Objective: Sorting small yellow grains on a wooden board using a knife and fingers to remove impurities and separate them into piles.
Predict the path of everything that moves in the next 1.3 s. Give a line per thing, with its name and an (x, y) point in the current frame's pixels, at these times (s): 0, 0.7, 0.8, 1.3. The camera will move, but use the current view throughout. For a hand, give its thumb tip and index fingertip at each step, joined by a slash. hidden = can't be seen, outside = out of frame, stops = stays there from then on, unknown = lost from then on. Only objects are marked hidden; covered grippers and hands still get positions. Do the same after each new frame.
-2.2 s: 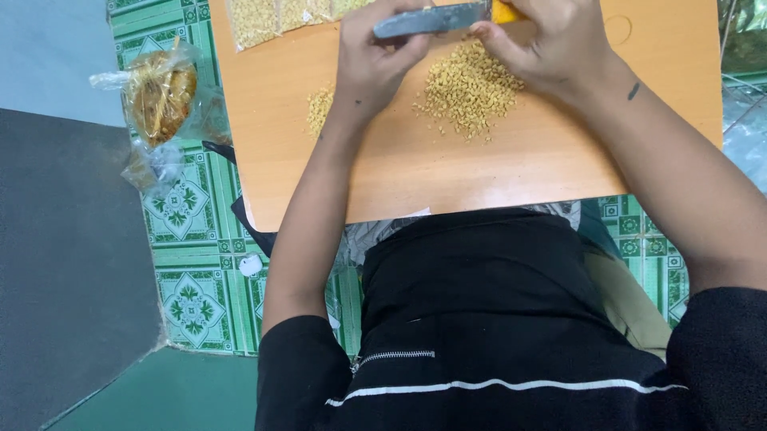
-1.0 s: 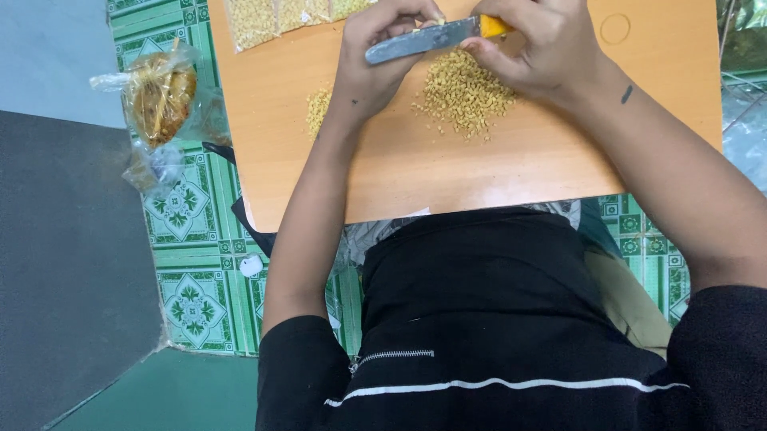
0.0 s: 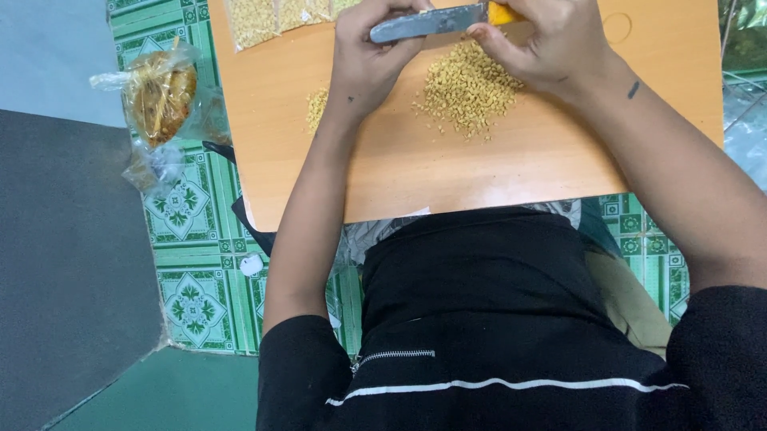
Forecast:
left hand: (425, 34)/(432, 8) (427, 29)/(433, 9) (428, 32)/(435, 9) (443, 37)/(445, 16)

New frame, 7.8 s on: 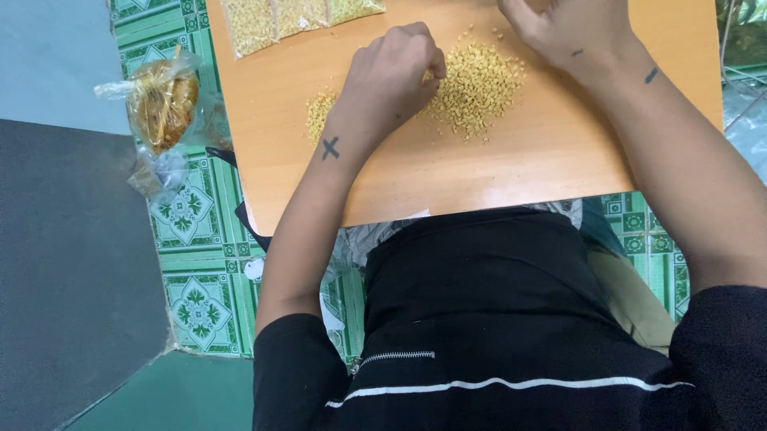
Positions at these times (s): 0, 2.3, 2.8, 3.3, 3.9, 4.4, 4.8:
knife with yellow handle: hidden (461, 10) (469, 55) (473, 50) (469, 57) (473, 56) (445, 77)
small yellow grain: hidden (443, 33) (454, 43) (456, 37) (456, 42) (455, 40) (453, 55)
left hand: (425, 71)/(431, 78) (436, 37)/(448, 31) (452, 46)/(457, 44) (451, 44)/(455, 29) (453, 50)/(455, 40) (452, 47)/(456, 40) (452, 63)/(456, 53)

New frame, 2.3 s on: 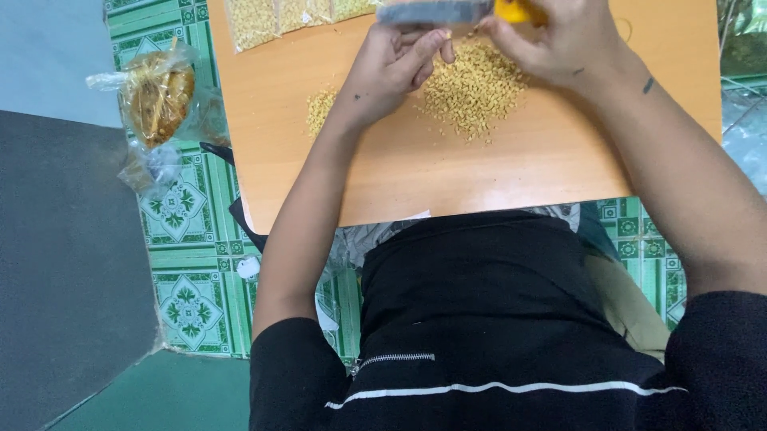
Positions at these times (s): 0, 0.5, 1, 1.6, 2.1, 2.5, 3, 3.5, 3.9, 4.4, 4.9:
knife with yellow handle: (465, 11) (472, 56) (476, 51) (472, 58) (476, 57) (447, 78) (446, 87) (447, 88) (447, 86) (453, 61) (468, 29)
small yellow grain: (447, 34) (458, 43) (460, 37) (460, 43) (460, 41) (457, 56) (458, 65) (459, 66) (456, 64) (445, 51) (424, 25)
left hand: (441, 37)/(452, 31) (456, 46)/(461, 45) (455, 45)/(459, 30) (457, 51)/(459, 41) (456, 48)/(460, 40) (456, 63)/(460, 54) (458, 71)/(460, 60) (460, 72)/(461, 61) (459, 72)/(458, 59) (444, 61)/(445, 46) (425, 40)/(421, 15)
right hand: (482, 18)/(497, 11) (465, 53)/(466, 36) (465, 44)/(471, 28) (461, 55)/(468, 36) (463, 50)/(468, 31) (447, 78)/(470, 51) (447, 92)/(465, 59) (448, 94)/(465, 62) (448, 91)/(465, 60) (455, 67)/(474, 41) (473, 35)/(488, 20)

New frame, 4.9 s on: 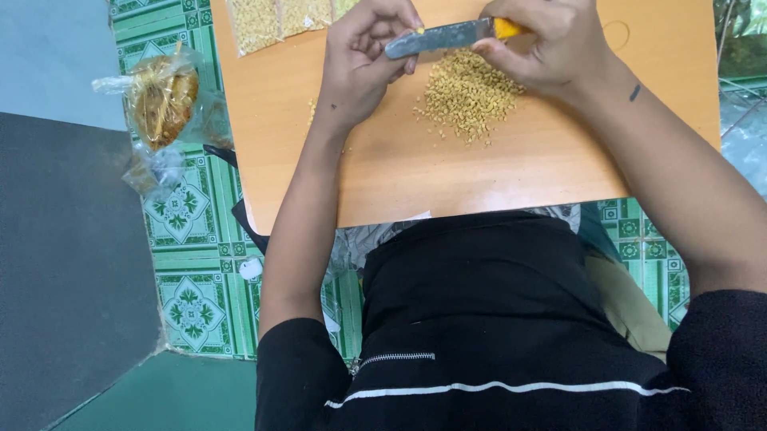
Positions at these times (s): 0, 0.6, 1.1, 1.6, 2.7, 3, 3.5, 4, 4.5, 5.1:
knife with yellow handle: (465, 34) (462, 34) (454, 42) (451, 51) (450, 50) (496, 1) (487, 13) (475, 29) (455, 47) (446, 55)
small yellow grain: (421, 31) (432, 28) (442, 34) (453, 36) (450, 34) (450, 37) (460, 40) (452, 34) (443, 27) (451, 36)
left hand: (422, 46)/(418, 21) (433, 49)/(429, 23) (442, 52)/(443, 28) (452, 54)/(454, 31) (447, 50)/(450, 27) (443, 43)/(448, 29) (455, 47)/(455, 37) (442, 38)/(447, 30) (443, 32)/(448, 26) (451, 41)/(451, 34)
right hand: (471, 40)/(485, 25) (467, 41)/(480, 24) (457, 52)/(474, 30) (454, 57)/(470, 35) (454, 52)/(470, 31) (484, 9)/(482, 1) (468, 39)/(471, 30) (483, 40)/(476, 27) (463, 50)/(469, 19) (453, 57)/(465, 22)

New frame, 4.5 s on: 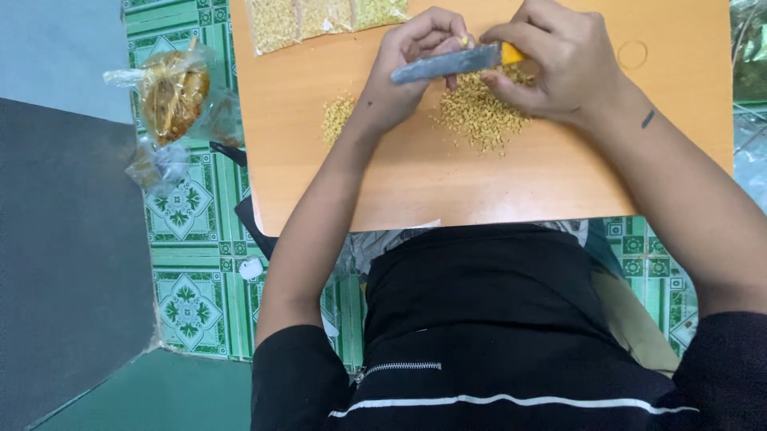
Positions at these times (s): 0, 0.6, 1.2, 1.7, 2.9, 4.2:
knife with yellow handle: (472, 60) (463, 67) (473, 34) (472, 28) (469, 28) (479, 23)
small yellow grain: (464, 41) (471, 50) (442, 23) (435, 14) (433, 12) hidden
left hand: (463, 46)/(468, 40) (471, 55)/(472, 48) (433, 32)/(441, 18) (431, 28)/(434, 9) (444, 32)/(435, 9) (439, 25)/(440, 13)
right hand: (480, 63)/(488, 33) (469, 70)/(484, 36) (480, 40)/(493, 13) (483, 35)/(494, 11) (480, 42)/(487, 25) (491, 26)/(501, 3)

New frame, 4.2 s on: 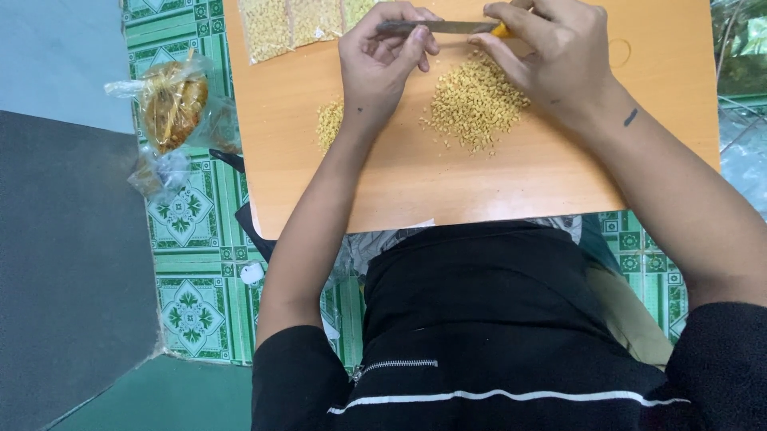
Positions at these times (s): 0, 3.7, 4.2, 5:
knife with yellow handle: (467, 28) hidden hidden (500, 8)
left hand: (428, 30)/(428, 19) (444, 153)/(443, 148) (416, 150)/(420, 134) (432, 147)/(423, 145)

